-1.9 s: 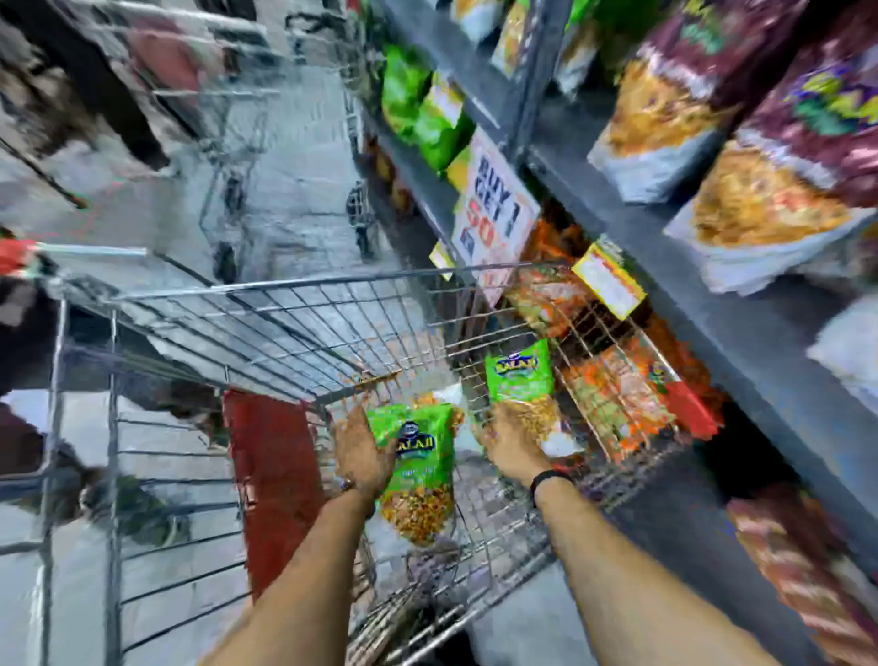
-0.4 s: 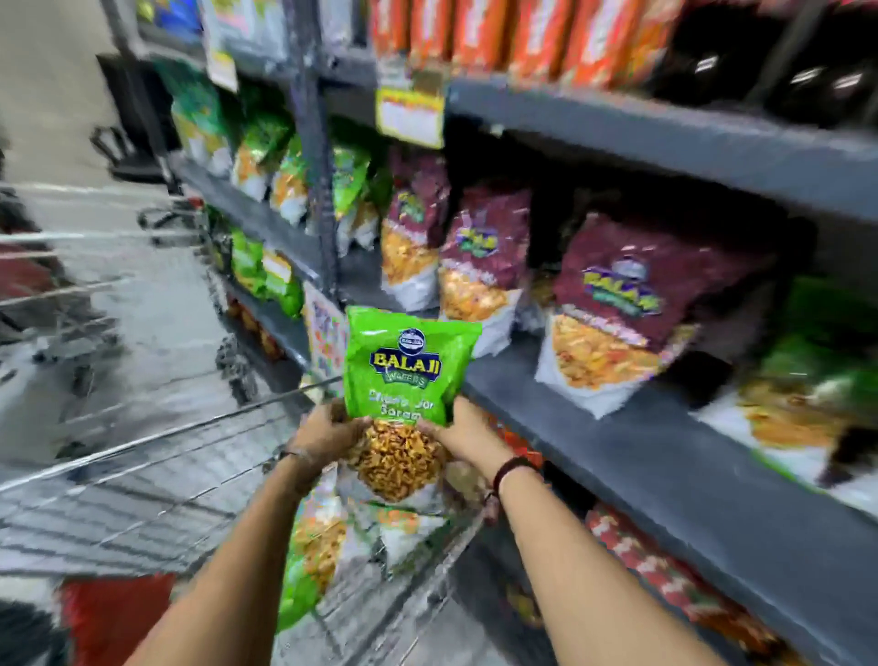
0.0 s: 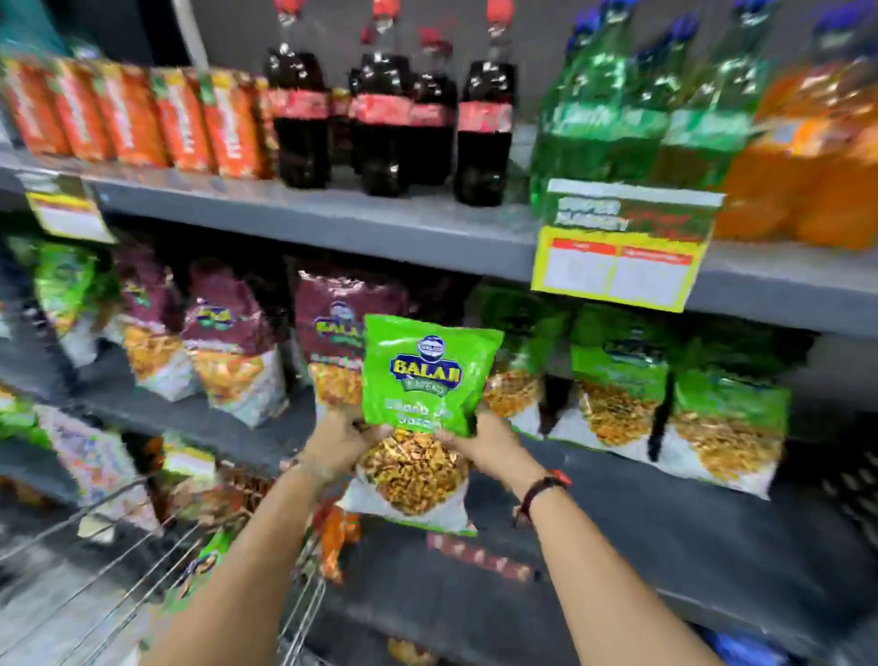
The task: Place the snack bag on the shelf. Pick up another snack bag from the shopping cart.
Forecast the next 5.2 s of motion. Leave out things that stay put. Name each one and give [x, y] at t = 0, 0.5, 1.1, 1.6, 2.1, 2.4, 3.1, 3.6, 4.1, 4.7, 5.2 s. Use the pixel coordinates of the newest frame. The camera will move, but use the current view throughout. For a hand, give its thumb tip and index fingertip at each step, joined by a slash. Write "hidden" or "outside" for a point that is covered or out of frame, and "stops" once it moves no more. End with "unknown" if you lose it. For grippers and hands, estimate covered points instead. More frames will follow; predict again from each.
green Balaji snack bag: [418, 419] [482, 393] [457, 393] stops
green Balaji snack bag: outside outside outside outside outside outside outside [243, 488] [568, 411] [591, 416] [568, 416]
left hand: [394, 434]/[395, 432] [463, 389]/[448, 383] [314, 494]/[311, 468] outside outside outside outside [201, 502]/[202, 489] [541, 399]/[527, 385] [566, 423]/[550, 404] [270, 559]/[257, 530]
right hand: [433, 430]/[446, 409] [488, 394]/[512, 384] [400, 456]/[406, 433] [101, 627]/[102, 588] outside outside outside [246, 527]/[268, 491] [579, 429]/[595, 410] [591, 434]/[626, 423] [363, 510]/[390, 461]

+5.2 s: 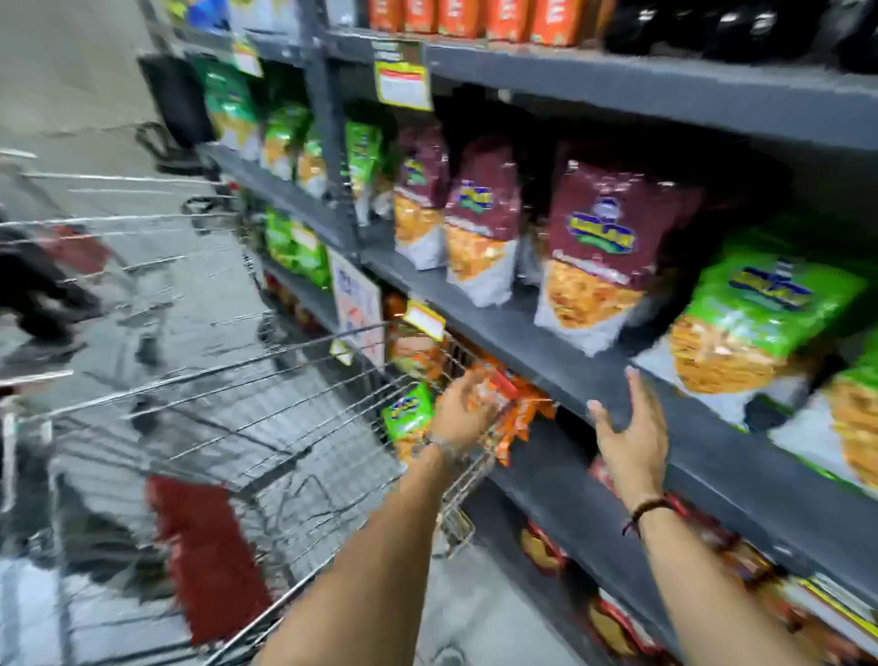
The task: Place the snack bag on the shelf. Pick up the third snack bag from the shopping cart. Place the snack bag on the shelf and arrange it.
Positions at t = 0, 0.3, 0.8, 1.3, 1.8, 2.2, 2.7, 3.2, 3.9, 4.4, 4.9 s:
green Balaji snack bag: [844, 426] [844, 426] [844, 426] [844, 426] [844, 426] [844, 426] [844, 426] [844, 426] [844, 426] [844, 426] outside
green Balaji snack bag: [410, 423] [410, 423] [413, 431] [418, 437] [398, 389] [538, 368] outside outside outside outside outside
left hand: [507, 405]/[494, 381] [370, 406]/[359, 394] [385, 426]/[373, 425] [406, 433]/[397, 436] [381, 399]/[373, 392] [508, 366]/[505, 348] outside outside outside outside outside/[838, 365]
right hand: [590, 401]/[628, 369] [435, 382]/[449, 357] [407, 421]/[430, 410] [416, 430]/[433, 421] [403, 399]/[418, 384] [543, 388]/[563, 363] outside outside outside outside outside

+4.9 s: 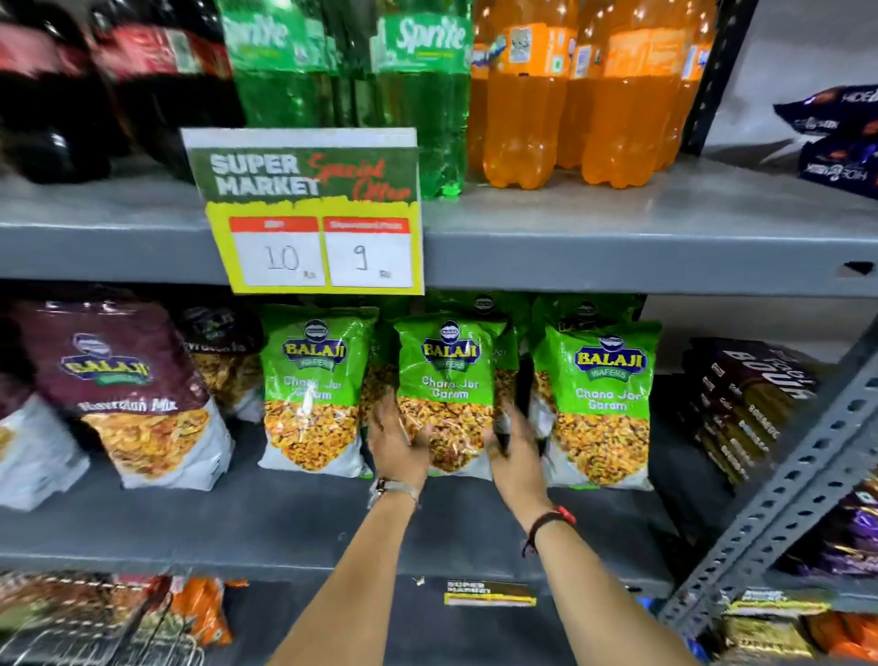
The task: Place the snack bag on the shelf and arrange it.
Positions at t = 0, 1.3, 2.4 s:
green Balaji snack bag: [316, 390] [320, 389] [360, 389]
green Balaji snack bag: [450, 395] [481, 401] [481, 401]
left hand: [429, 425]/[388, 391] [304, 434]/[272, 397] [322, 429]/[292, 391]
right hand: [482, 431]/[499, 404] [375, 426]/[396, 389] [334, 415]/[392, 386]

